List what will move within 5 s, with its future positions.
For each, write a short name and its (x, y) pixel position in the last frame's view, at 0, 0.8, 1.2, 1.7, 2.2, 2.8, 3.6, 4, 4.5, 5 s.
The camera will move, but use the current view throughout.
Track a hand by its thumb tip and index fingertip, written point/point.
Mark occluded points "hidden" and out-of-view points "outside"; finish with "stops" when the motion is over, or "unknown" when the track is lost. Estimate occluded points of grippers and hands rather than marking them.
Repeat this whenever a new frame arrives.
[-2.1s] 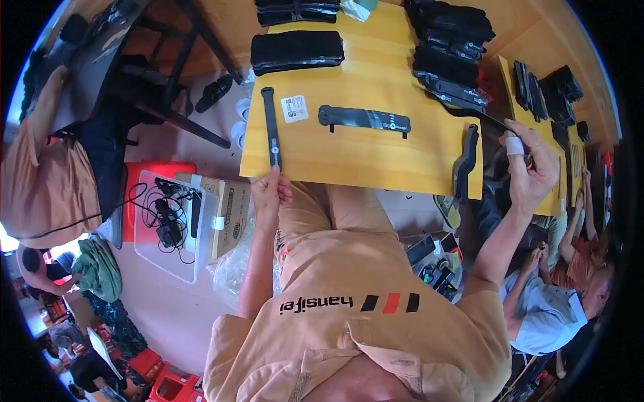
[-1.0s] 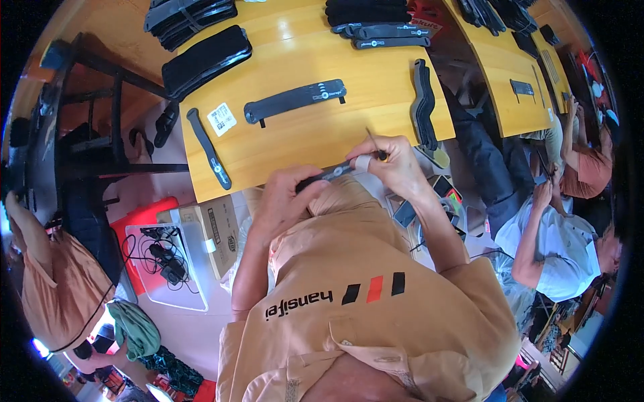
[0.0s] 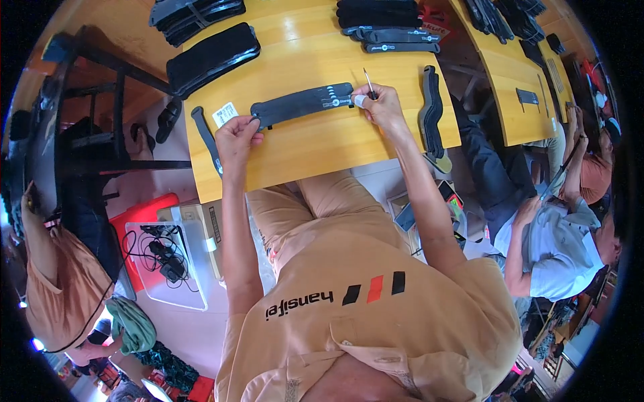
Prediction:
small orange-handled screwdriver: (372, 92) (374, 95) (372, 95) (371, 94) (371, 94) (373, 92) (368, 91) (369, 90) (367, 88) (354, 73)
left hand: (257, 121)/(255, 119) (257, 120)/(256, 119) (256, 121)/(254, 120) (256, 120)/(253, 120) (256, 120)/(254, 119) (259, 120)/(256, 121) (257, 119)/(254, 120) (258, 117)/(254, 119) (255, 117)/(249, 120) (310, 117)/(289, 87)
right hand: (354, 99)/(353, 97) (355, 101)/(354, 98) (353, 101)/(353, 99) (353, 100)/(354, 99) (353, 100)/(353, 99) (356, 100)/(355, 99) (354, 97)/(354, 97) (353, 98)/(354, 98) (353, 98)/(357, 97) (355, 79)/(355, 76)

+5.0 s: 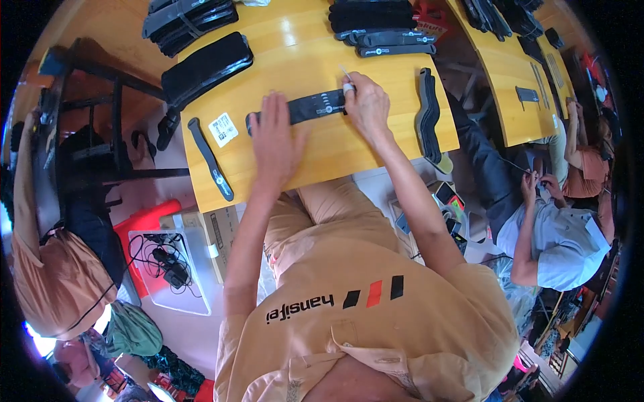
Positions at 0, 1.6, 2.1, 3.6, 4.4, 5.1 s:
stack of black cable straps: (210, 159) (210, 159) (206, 150) (220, 175) (201, 184) (193, 217)
small orange-handled screwdriver: (348, 78) (312, 57) (216, 181) (309, 190) (286, 200) (303, 224)
left hand: (305, 125)/(283, 96) outside outside (258, 180)/(254, 162) (259, 182)/(244, 164) (262, 186)/(246, 176)
right hand: (349, 84)/(349, 81) (314, 72)/(313, 67) (223, 186)/(217, 156) (296, 187)/(278, 171) (297, 206)/(273, 170) (291, 207)/(269, 179)

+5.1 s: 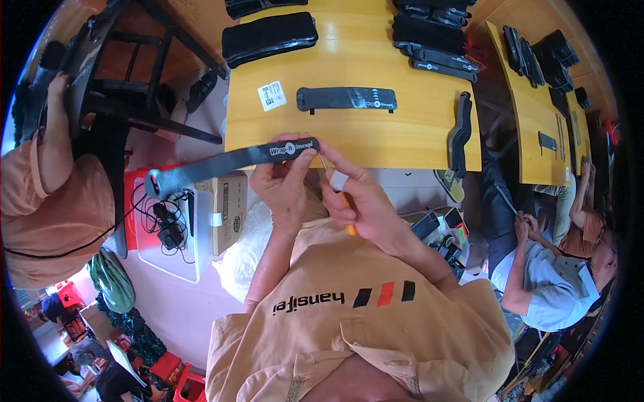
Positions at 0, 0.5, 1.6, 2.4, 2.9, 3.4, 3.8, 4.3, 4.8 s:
stack of black cable straps: (231, 161) (240, 146) (263, 127) (275, 123) (286, 114) (303, 117) (320, 135) (369, 153) (358, 133)
small orange-handled screwdriver: (340, 197) (335, 167) (334, 176) (341, 178) (343, 175) (344, 169) (358, 195) (378, 177) (374, 175)
left hand: (310, 150)/(298, 135) (314, 155)/(304, 142) (315, 155)/(310, 142) (322, 165)/(317, 177) (329, 159)/(320, 170) (319, 151)/(317, 172) (331, 190)/(320, 209) (342, 185)/(330, 204) (350, 163)/(341, 189)
right hand: (334, 177)/(317, 146) (343, 182)/(328, 144) (343, 182)/(324, 154) (352, 187)/(325, 159) (351, 183)/(332, 158) (354, 180)/(333, 153) (349, 205)/(343, 195) (372, 184)/(383, 201) (362, 176)/(370, 184)

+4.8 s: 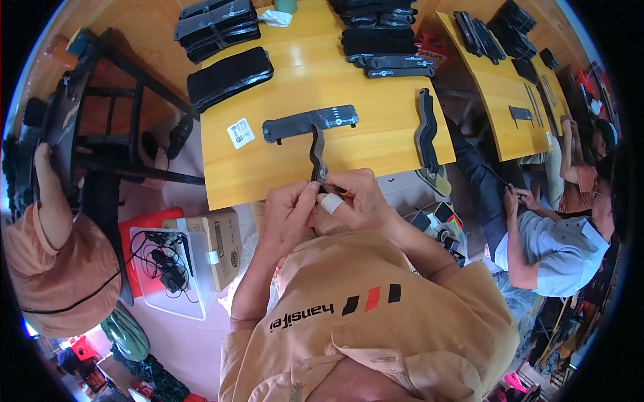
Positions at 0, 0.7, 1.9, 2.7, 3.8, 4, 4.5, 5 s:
stack of black cable straps: (317, 156) (292, 235) (230, 145) stops
black cable strap with white logo: hidden (466, 82) (302, 186) (324, 166) (314, 134) stops
small orange-handled screwdriver: (340, 191) (481, 113) (400, 156) (389, 144) (375, 121) stops
left hand: (315, 184)/(313, 210) (226, 258)/(229, 273) (222, 187)/(225, 167) (283, 186)/(286, 188) (270, 140)/(268, 139) stops
right hand: (328, 195)/(338, 200) (508, 82)/(508, 98) (375, 161)/(365, 154) (370, 149)/(364, 145) (359, 127)/(358, 122) stops

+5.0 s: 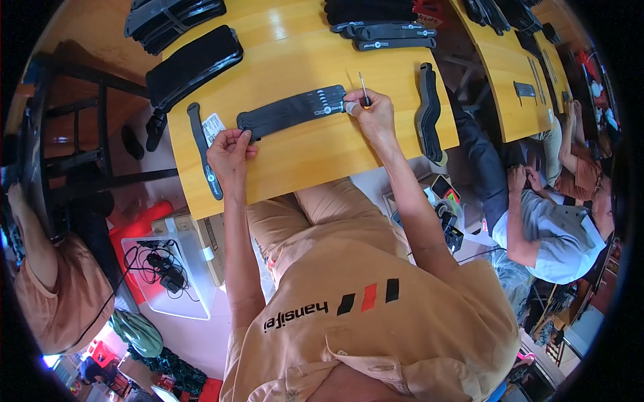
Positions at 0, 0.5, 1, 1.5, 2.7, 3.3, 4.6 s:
black cable strap with white logo: (296, 119) (295, 119) (294, 119) (296, 119) (285, 138) stops
small orange-handled screwdriver: (366, 98) (365, 97) (367, 97) (366, 97) (373, 94) (312, 64) (361, 95)
left hand: (247, 131)/(245, 132) (246, 131)/(243, 132) (248, 130)/(244, 131) (247, 129)/(243, 134) (232, 134)/(227, 130) (342, 132)/(309, 90) (218, 160)/(206, 161)
right hand: (348, 105)/(346, 100) (348, 105)/(347, 100) (349, 105)/(348, 100) (349, 104)/(348, 100) (357, 102)/(356, 99) (322, 76)/(324, 70) (369, 112)/(369, 102)

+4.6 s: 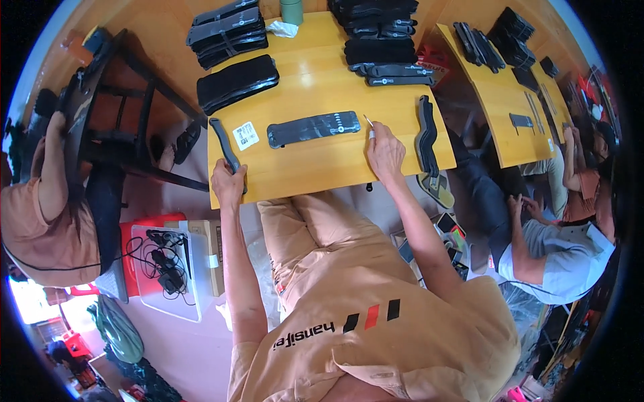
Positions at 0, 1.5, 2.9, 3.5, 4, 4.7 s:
stack of black cable straps: (227, 151) (257, 162) (279, 226) (239, 181) (235, 181) (245, 178)
small orange-handled screwdriver: (369, 123) (331, 184) (341, 212) (337, 211) (337, 214) (343, 211)
left hand: (243, 167)/(232, 166) (294, 166)/(296, 155) (316, 183)/(309, 170) (298, 175)/(290, 162) (297, 176)/(294, 165) (305, 179)/(302, 166)
right hand: (375, 137)/(375, 128) (338, 191)/(325, 158) (335, 200)/(321, 166) (329, 193)/(315, 169) (330, 197)/(314, 173) (337, 195)/(323, 174)

